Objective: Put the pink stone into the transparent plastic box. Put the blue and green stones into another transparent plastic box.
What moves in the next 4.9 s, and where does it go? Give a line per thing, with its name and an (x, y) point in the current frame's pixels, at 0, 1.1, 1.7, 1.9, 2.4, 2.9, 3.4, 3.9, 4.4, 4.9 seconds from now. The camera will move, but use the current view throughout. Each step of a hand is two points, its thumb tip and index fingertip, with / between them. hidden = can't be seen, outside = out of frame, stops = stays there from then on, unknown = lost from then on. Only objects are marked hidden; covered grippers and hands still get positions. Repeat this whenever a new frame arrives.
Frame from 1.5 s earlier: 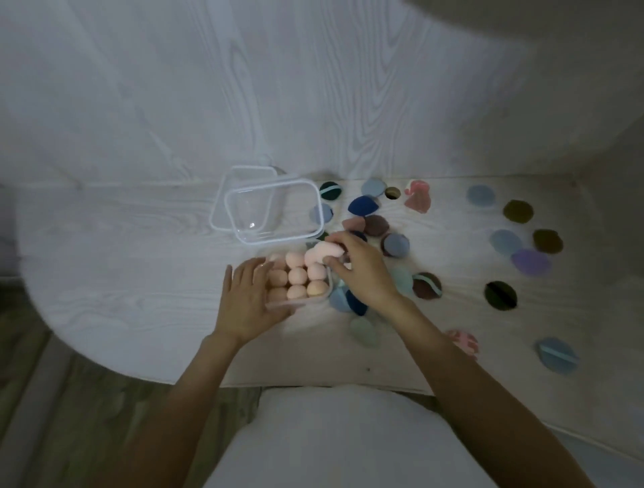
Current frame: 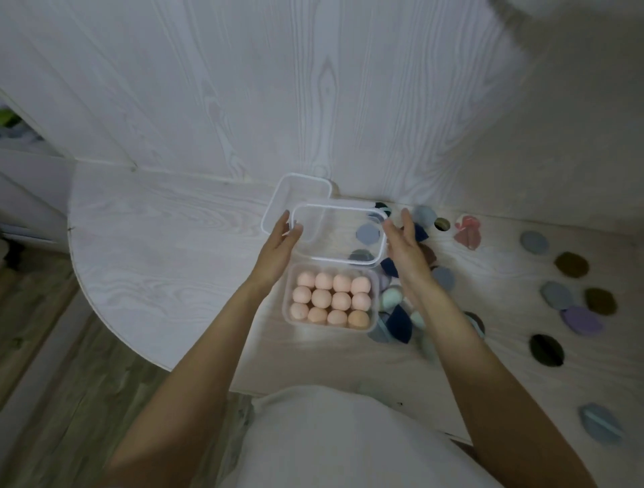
pink egg-shaped sponge: (360, 286) (321, 266) (229, 207) (249, 183) (249, 183) (249, 183) hidden hidden hidden hidden
clear plastic box of pink sponges: (331, 300) (299, 286) (213, 226) (227, 197) stops
clear lid with white rim: (338, 233) (299, 280) (212, 224) (225, 193) stops
clear plastic box: (298, 208) (298, 208) (302, 213) (300, 222) (292, 258) (300, 276) (294, 273) (290, 263) stops
clear lid with white rim: (296, 204) (296, 204) (300, 209) (297, 217) (285, 251) (243, 238) (246, 212) stops
mint green egg-shaped sponge: (387, 381) (387, 381) hidden hidden hidden hidden hidden hidden (380, 353) (264, 264)
mint green egg-shaped sponge: (430, 348) (430, 348) (430, 348) (430, 348) (430, 348) (430, 348) (430, 348) (428, 344) (427, 340) (367, 277)
left hand: (301, 223)/(292, 211) (269, 301)/(255, 277) (198, 250)/(185, 248) (227, 231)/(214, 227) (287, 296)/(255, 249) (216, 253)/(225, 255) (217, 273)/(203, 251) (371, 378)/(373, 360) (371, 344)/(380, 331) (271, 273)/(267, 241)
right hand: (382, 216)/(398, 207) (324, 305)/(328, 266) (318, 216)/(335, 215) (305, 235)/(320, 230) (298, 261)/(311, 264) (296, 294)/(309, 275) (312, 295)/(309, 274) (420, 326)/(415, 311) (421, 342)/(431, 319) (359, 280)/(367, 272)

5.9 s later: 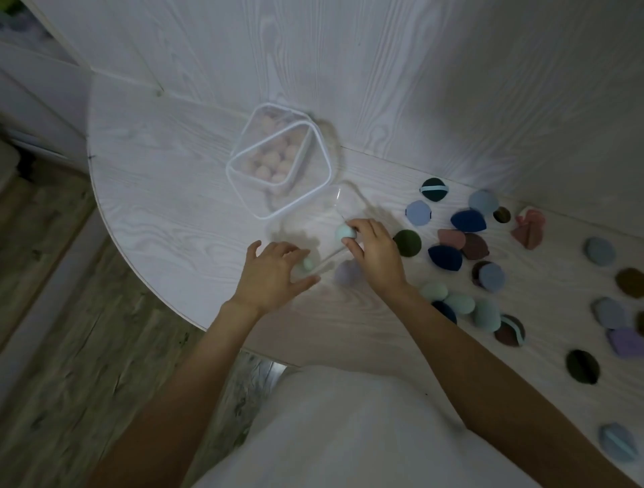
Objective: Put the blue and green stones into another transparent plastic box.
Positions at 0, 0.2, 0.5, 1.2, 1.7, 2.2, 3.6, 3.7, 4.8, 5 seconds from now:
mint green egg-shaped sponge: (345, 233) (345, 233) (346, 231) (345, 233) (328, 240) (325, 246) (355, 261) stops
mint green egg-shaped sponge: (434, 292) (434, 292) (434, 292) (434, 292) (434, 292) (434, 292) (349, 251) (350, 253) stops
mint green egg-shaped sponge: (460, 303) (460, 303) (460, 303) (460, 303) (460, 303) (460, 303) (460, 303) (460, 303) (411, 237) (372, 238)
left hand: (314, 276)/(304, 253) (301, 280)/(299, 254) (310, 269)/(305, 247) (310, 277)/(306, 262) (311, 270)/(310, 257) (307, 274)/(311, 241) (339, 278)/(331, 258) (339, 279)/(333, 257) (335, 271)/(346, 249) (342, 271)/(347, 250)
right hand: (346, 238)/(351, 227) (346, 238)/(350, 228) (346, 237)/(349, 227) (342, 238)/(347, 228) (326, 236)/(330, 232) (334, 236)/(328, 246) (356, 240)/(352, 238) (358, 244)/(354, 243) (411, 241)/(411, 226) (378, 236)/(374, 231)

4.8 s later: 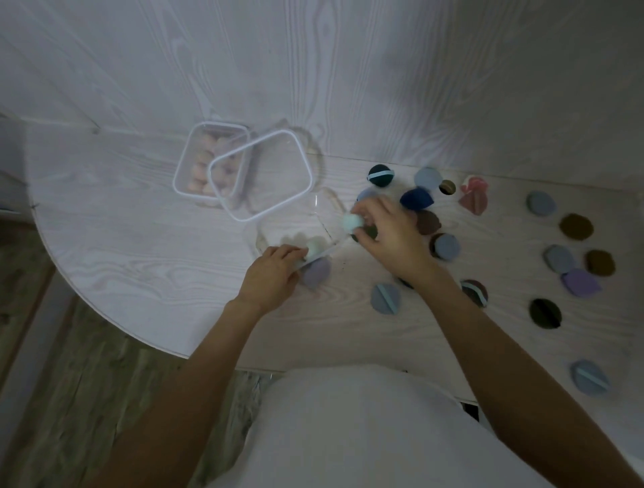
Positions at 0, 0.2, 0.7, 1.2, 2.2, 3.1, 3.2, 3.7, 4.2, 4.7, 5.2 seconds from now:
mint green egg-shaped sponge: (352, 222) (323, 232) (326, 239) stops
navy egg-shaped sponge: (403, 291) (403, 291) (403, 288) (403, 285) (307, 229) (313, 226) stops
navy egg-shaped sponge: (400, 237) (400, 237) (400, 237) (400, 237) (400, 237) (401, 239) (388, 223) (293, 238) stops
dark blue teardrop sponge: (417, 199) (417, 199) (417, 199) (417, 199) (417, 199) (417, 199) (417, 199) (417, 199) (417, 204) (418, 209) (365, 215)
left hand: (297, 271)/(304, 247) (304, 270)/(305, 248) (306, 266)/(306, 243) (303, 268)/(306, 246) (307, 266)/(306, 246) (303, 270)/(304, 252) (302, 272)/(304, 253) (290, 273)/(303, 255) (298, 270)/(303, 246) (293, 281)/(298, 255) (282, 283)/(279, 272)
right hand: (357, 227)/(354, 213) (331, 229)/(327, 225) (326, 232)/(334, 235) (397, 279)/(411, 259) (315, 227)/(308, 216) (400, 240)/(401, 224) (384, 227)/(388, 209) (293, 239)/(292, 228) (392, 205)/(382, 199) (430, 228)/(421, 207) (375, 211)/(369, 199)

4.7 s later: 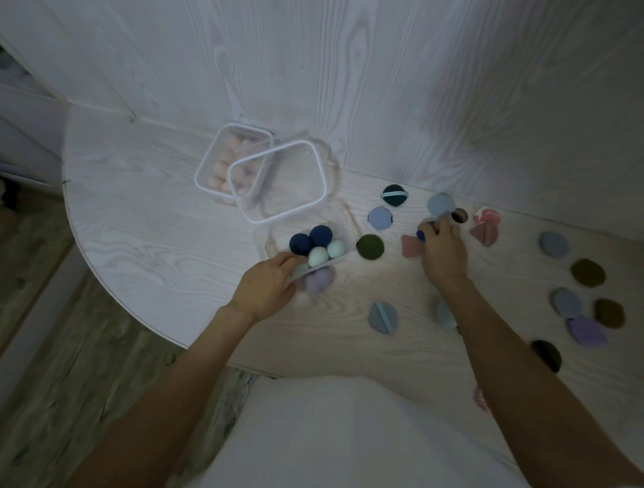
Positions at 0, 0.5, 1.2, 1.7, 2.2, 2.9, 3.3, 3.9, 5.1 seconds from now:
mint green teardrop sponge: (446, 313) (446, 313) (446, 313) (445, 310) (445, 307) (351, 235) (348, 234) (346, 237) (301, 226)
dark blue teardrop sponge: (427, 232) (372, 231) (280, 252) stops
lavender egg-shaped sponge: (318, 280) (318, 280) (318, 280) hidden hidden (274, 219) (290, 233) hidden (281, 234)
left hand: (294, 286)/(302, 262) (282, 286)/(281, 275) (282, 285)/(284, 276) (324, 297)/(337, 288) (328, 294)/(338, 284) (283, 226)/(279, 200) (288, 244)/(290, 233) (279, 238)/(279, 243) (281, 247)/(280, 234)
right hand: (436, 253)/(430, 231) (383, 229)/(378, 216) (280, 250)/(286, 245) (408, 283)/(405, 268) (438, 317)/(450, 299) (347, 242)/(354, 221) (340, 245)/(358, 234) (338, 248)/(356, 239) (322, 245)/(318, 243)

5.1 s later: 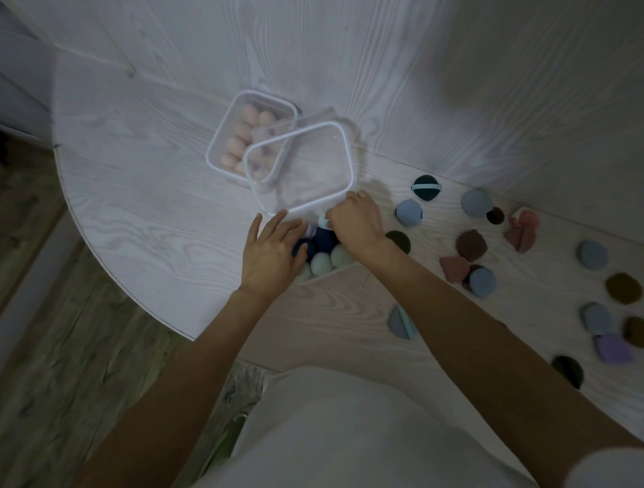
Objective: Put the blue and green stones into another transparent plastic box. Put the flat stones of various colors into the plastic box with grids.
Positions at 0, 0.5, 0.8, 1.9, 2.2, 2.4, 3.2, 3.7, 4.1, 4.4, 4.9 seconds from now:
clear plastic box: (322, 241) (322, 241) (322, 241) (334, 256) (319, 232) (277, 170) (251, 123) stops
clear lid with white rim: (299, 169) (299, 169) (301, 169) (334, 248) (318, 227) (275, 165) (247, 111) stops
mint green egg-shaped sponge: (301, 270) (301, 270) (301, 270) (302, 277) (283, 259) (248, 207) hidden hidden hidden hidden hidden
mint green egg-shaped sponge: (303, 272) (303, 272) (303, 272) (324, 275) (305, 256) (272, 198) hidden hidden hidden hidden hidden
mint green egg-shaped sponge: (321, 264) (321, 264) (321, 264) (346, 271) (330, 252) (296, 187) hidden hidden hidden hidden hidden
mint green egg-shaped sponge: (342, 257) (342, 257) (342, 257) (369, 268) (355, 248) (320, 176) hidden hidden hidden hidden hidden
mint green teardrop sponge: (325, 220) (328, 220) (328, 220) (341, 231) (326, 210) (281, 143) (241, 99) stops
navy egg-shaped sponge: (347, 231) (347, 231) (347, 231) (356, 249) (342, 229) (304, 160) (267, 102) stops
navy egg-shaped sponge: (325, 239) (325, 239) (325, 239) (333, 252) (317, 233) (277, 171) (253, 122) stops
dark blue teardrop sponge: (305, 249) (305, 249) (305, 249) (310, 257) (291, 238) (249, 184) (239, 141) stops
lavender egg-shaped sponge: (308, 230) (308, 230) (308, 230) (311, 237) (294, 214) (246, 156) (220, 119) stops
clear compartment box with yellow handle: hidden hidden hidden hidden hidden hidden hidden outside outside outside (391, 342)
left hand: (302, 243)/(300, 226) (292, 235)/(298, 220) (252, 191)/(231, 174) (305, 277)/(282, 249) (274, 257)/(266, 240) (238, 208)/(222, 196) (377, 275)/(381, 264) (633, 424)/(629, 415) outside (628, 419)/(608, 404) (343, 310)/(350, 319)
right hand: (346, 241)/(342, 240) (350, 189)/(350, 183) (338, 133)/(348, 122) (358, 285)/(368, 247) (367, 247)/(379, 215) (334, 171)/(325, 155) (405, 282)/(402, 263) outside outside outside (405, 393)/(414, 327)

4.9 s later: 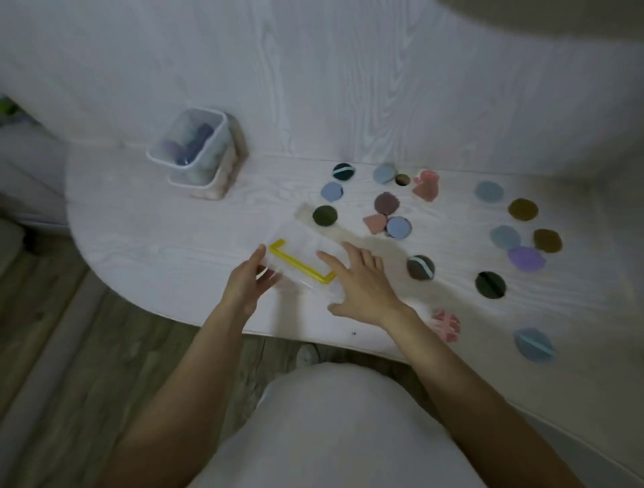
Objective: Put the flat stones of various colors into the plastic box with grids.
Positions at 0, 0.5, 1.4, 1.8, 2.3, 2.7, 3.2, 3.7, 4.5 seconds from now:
clear compartment box with yellow handle: (305, 262) (255, 243) (256, 229) (253, 226) (247, 223) stops
light blue round puff: (332, 191) (332, 191) (332, 191) (332, 191) (332, 191) (336, 191) (323, 194) (198, 250) (195, 264)
light blue round puff: (399, 227) (399, 227) (399, 227) (399, 227) (399, 227) (396, 226) (398, 234) (296, 250) (233, 243)
left hand: (267, 248)/(276, 257) (215, 245)/(224, 257) (201, 258)/(195, 243) (201, 264)/(177, 245) (325, 221)/(331, 207) (334, 190)/(332, 173) (321, 191)/(327, 185) (190, 250)/(192, 241) (189, 258)/(197, 260)
right hand: (328, 305)/(320, 247) (283, 256)/(265, 226) (297, 169)/(299, 171) (259, 170)/(274, 144) (379, 237)/(376, 232) (400, 228)/(403, 204) (401, 231)/(404, 229) (302, 249)/(299, 240) (238, 242)/(238, 234)

